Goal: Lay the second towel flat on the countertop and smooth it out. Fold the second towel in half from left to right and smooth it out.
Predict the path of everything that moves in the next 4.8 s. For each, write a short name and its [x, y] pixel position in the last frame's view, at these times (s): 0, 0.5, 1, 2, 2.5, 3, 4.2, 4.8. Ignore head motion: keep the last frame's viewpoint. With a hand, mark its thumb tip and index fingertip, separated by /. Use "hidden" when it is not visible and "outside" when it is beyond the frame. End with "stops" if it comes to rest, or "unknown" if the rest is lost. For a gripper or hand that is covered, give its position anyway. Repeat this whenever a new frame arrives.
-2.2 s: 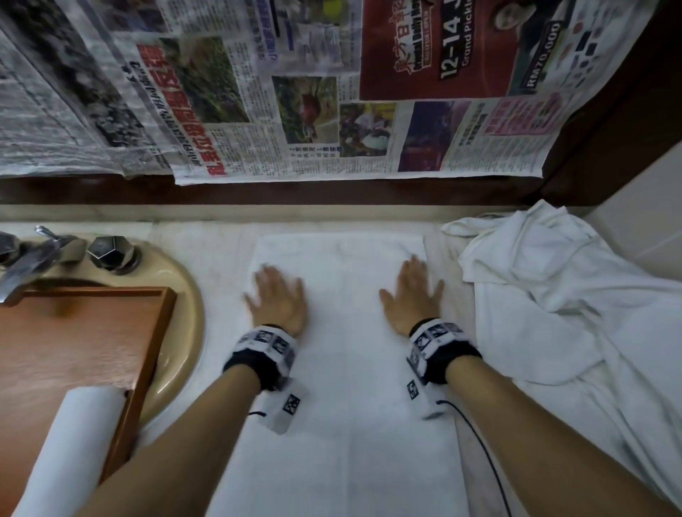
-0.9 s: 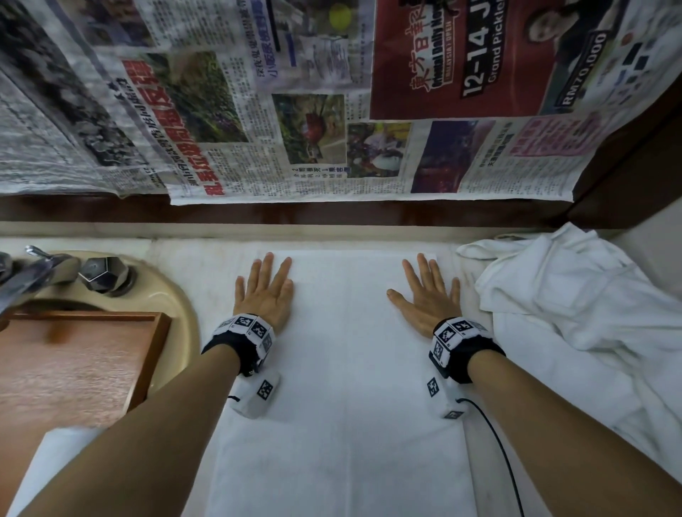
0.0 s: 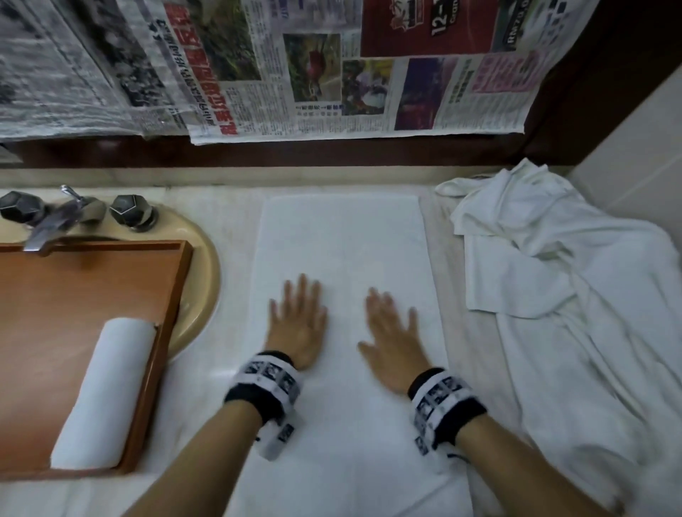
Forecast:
white hand towel: [347, 346] [347, 346] [347, 346] [347, 346] [347, 346] [350, 350] [317, 344] [303, 343]
left hand: [321, 308]/[310, 281] [335, 393]/[327, 354] [319, 448]/[312, 402] [315, 312]/[301, 287] [314, 293]/[296, 265] [288, 288]/[273, 259] [345, 275]/[330, 292] [257, 293]/[255, 313]
right hand: [363, 338]/[374, 298] [355, 404]/[357, 360] [357, 458]/[360, 408] [361, 318]/[360, 286] [363, 292]/[363, 264] [412, 214]/[411, 201] [338, 185]/[333, 189] [287, 209]/[277, 204]

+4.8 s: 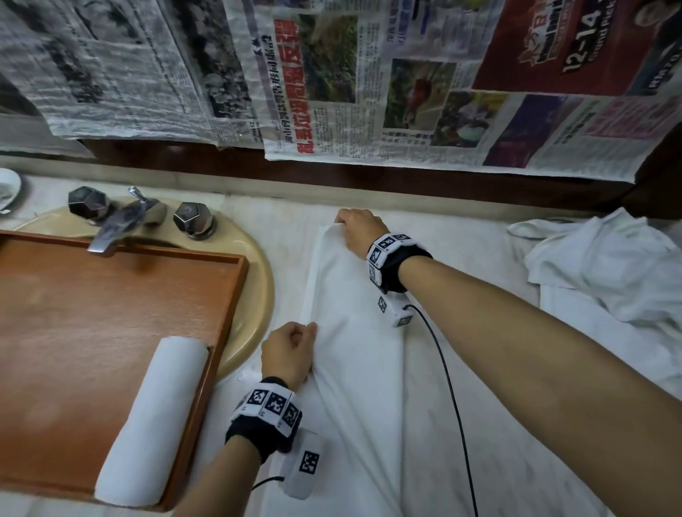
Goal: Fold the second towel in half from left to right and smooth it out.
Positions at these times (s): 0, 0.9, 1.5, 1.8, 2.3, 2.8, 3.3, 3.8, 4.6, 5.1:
white hand towel: [346, 375] [347, 367] [345, 365] [346, 367] [343, 396] [347, 420] [339, 441] [339, 452] [333, 452] [333, 452]
left hand: [313, 323]/[310, 344] [303, 310]/[304, 323] [309, 309]/[306, 327] [307, 310]/[308, 332] [309, 309]/[297, 327] [368, 479]/[374, 474] [328, 507]/outside outside outside outside
right hand: [350, 233]/[339, 226] [343, 228]/[346, 222] [336, 306]/[317, 276] [339, 270]/[336, 239] [372, 293]/[383, 261] [388, 452]/[386, 400] [378, 497]/[391, 402] [380, 490]/[391, 426] [396, 500]/[388, 445] [282, 503]/[269, 498]

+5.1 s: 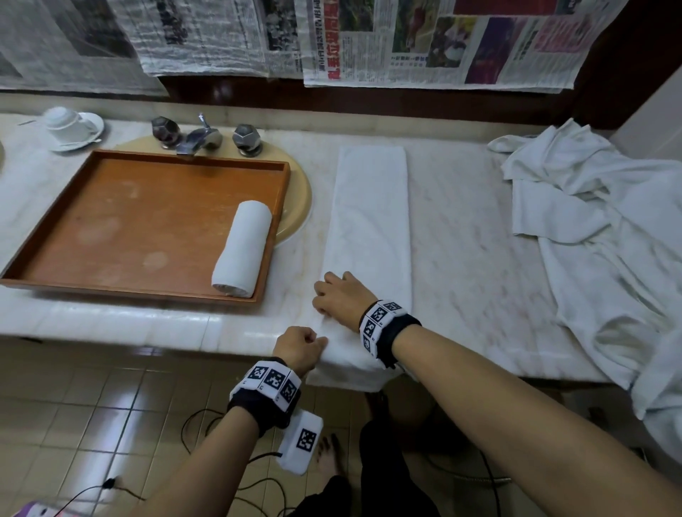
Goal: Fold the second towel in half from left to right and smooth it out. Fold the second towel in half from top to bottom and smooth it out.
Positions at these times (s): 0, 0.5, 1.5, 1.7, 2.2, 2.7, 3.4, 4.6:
white hand towel: [367, 264] [363, 265] [364, 260] [365, 254] [365, 252] [365, 255] [366, 254] [378, 237]
left hand: [324, 336]/[319, 349] [321, 339]/[317, 352] [309, 336]/[308, 342] [315, 323]/[309, 327] [316, 296]/[312, 301] [347, 247]/[323, 235] [351, 198]/[329, 191] [372, 174]/[365, 152]
right hand: [333, 300]/[322, 304] [329, 281]/[321, 288] [325, 277]/[323, 287] [325, 273]/[322, 281] [327, 254]/[318, 254] [381, 257]/[390, 232] [386, 233]/[395, 210] [395, 192]/[401, 172]

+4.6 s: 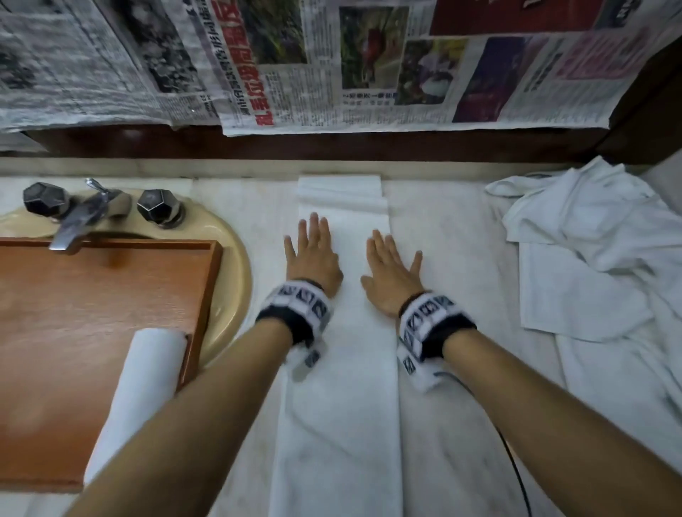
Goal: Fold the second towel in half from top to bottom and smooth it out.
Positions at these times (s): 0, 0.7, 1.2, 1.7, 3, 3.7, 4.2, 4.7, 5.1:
white hand towel: [343, 336] [338, 373] [338, 373] [338, 373] [337, 378] [332, 374] [335, 367] [339, 348] [336, 349]
left hand: [331, 250]/[321, 216] [269, 389]/[248, 356] [285, 439]/[271, 392] [297, 463]/[296, 414] [289, 428]/[277, 433] [274, 418]/[256, 390] [312, 371]/[298, 333] [324, 370]/[322, 330] [308, 437]/[309, 391]
right hand: [363, 272]/[371, 239] [391, 396]/[414, 358] [376, 444]/[398, 399] [361, 467]/[371, 415] [290, 369]/[281, 372] [316, 391]/[307, 351] [358, 382]/[372, 340] [355, 377]/[368, 332] [350, 444]/[365, 394]

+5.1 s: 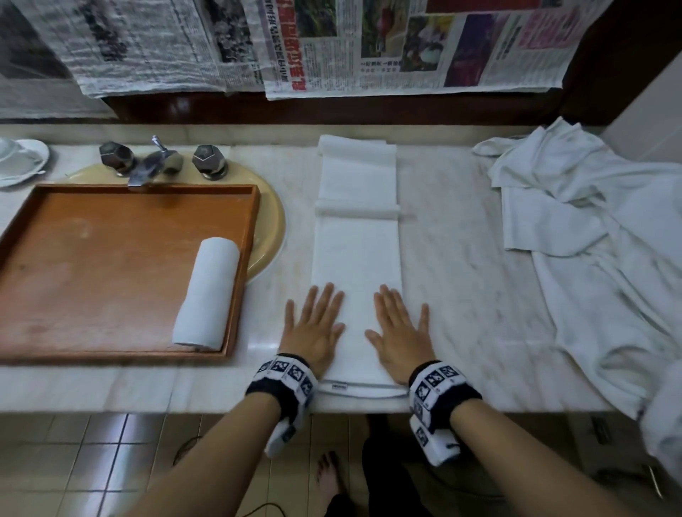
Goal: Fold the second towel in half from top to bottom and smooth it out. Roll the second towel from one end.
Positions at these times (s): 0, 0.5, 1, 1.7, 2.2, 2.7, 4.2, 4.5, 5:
left hand: [338, 323]/[337, 292] [340, 351]/[338, 317] [328, 380]/[320, 325] [337, 404]/[331, 379] [320, 375]/[319, 368] [319, 365]/[317, 365] [315, 356]/[323, 353] [330, 368]/[327, 357] [323, 358]/[326, 348]
right hand: [371, 330]/[381, 295] [363, 359]/[369, 322] [371, 371]/[385, 325] [372, 406]/[372, 387] [397, 375]/[392, 373] [399, 369]/[398, 369] [400, 361]/[388, 359] [382, 404]/[384, 391] [392, 363]/[381, 355]

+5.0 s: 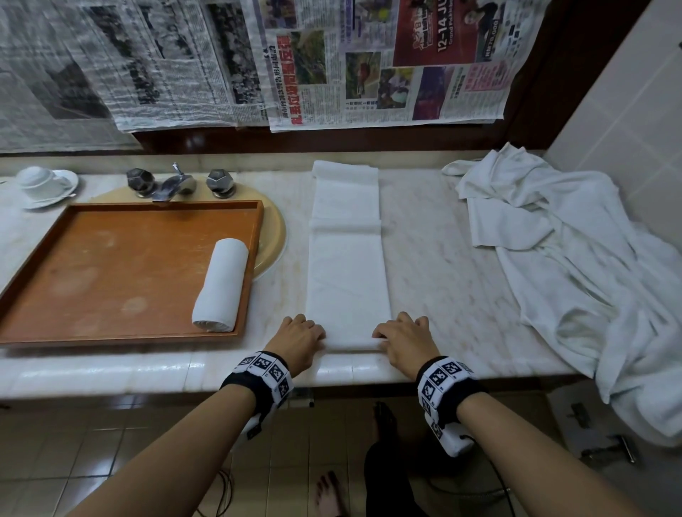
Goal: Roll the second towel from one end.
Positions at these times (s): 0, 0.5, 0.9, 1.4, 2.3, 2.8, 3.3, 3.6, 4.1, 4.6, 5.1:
left hand: [323, 336]/[324, 330] [325, 332]/[330, 333] [330, 350]/[328, 341] [334, 335]/[333, 328] [317, 363]/[331, 348] [337, 322]/[340, 320] [333, 359]/[344, 344] [335, 345]/[345, 336] [336, 352]/[351, 336] [339, 357]/[353, 335] [346, 347]/[356, 325]
right hand: [382, 338]/[372, 333] [381, 332]/[375, 333] [383, 362]/[373, 350] [383, 335]/[377, 331] [380, 360]/[369, 345] [368, 341]/[365, 335] [366, 353]/[359, 340] [366, 361]/[358, 340] [364, 353]/[360, 327] [372, 345]/[362, 330] [375, 338]/[363, 325]

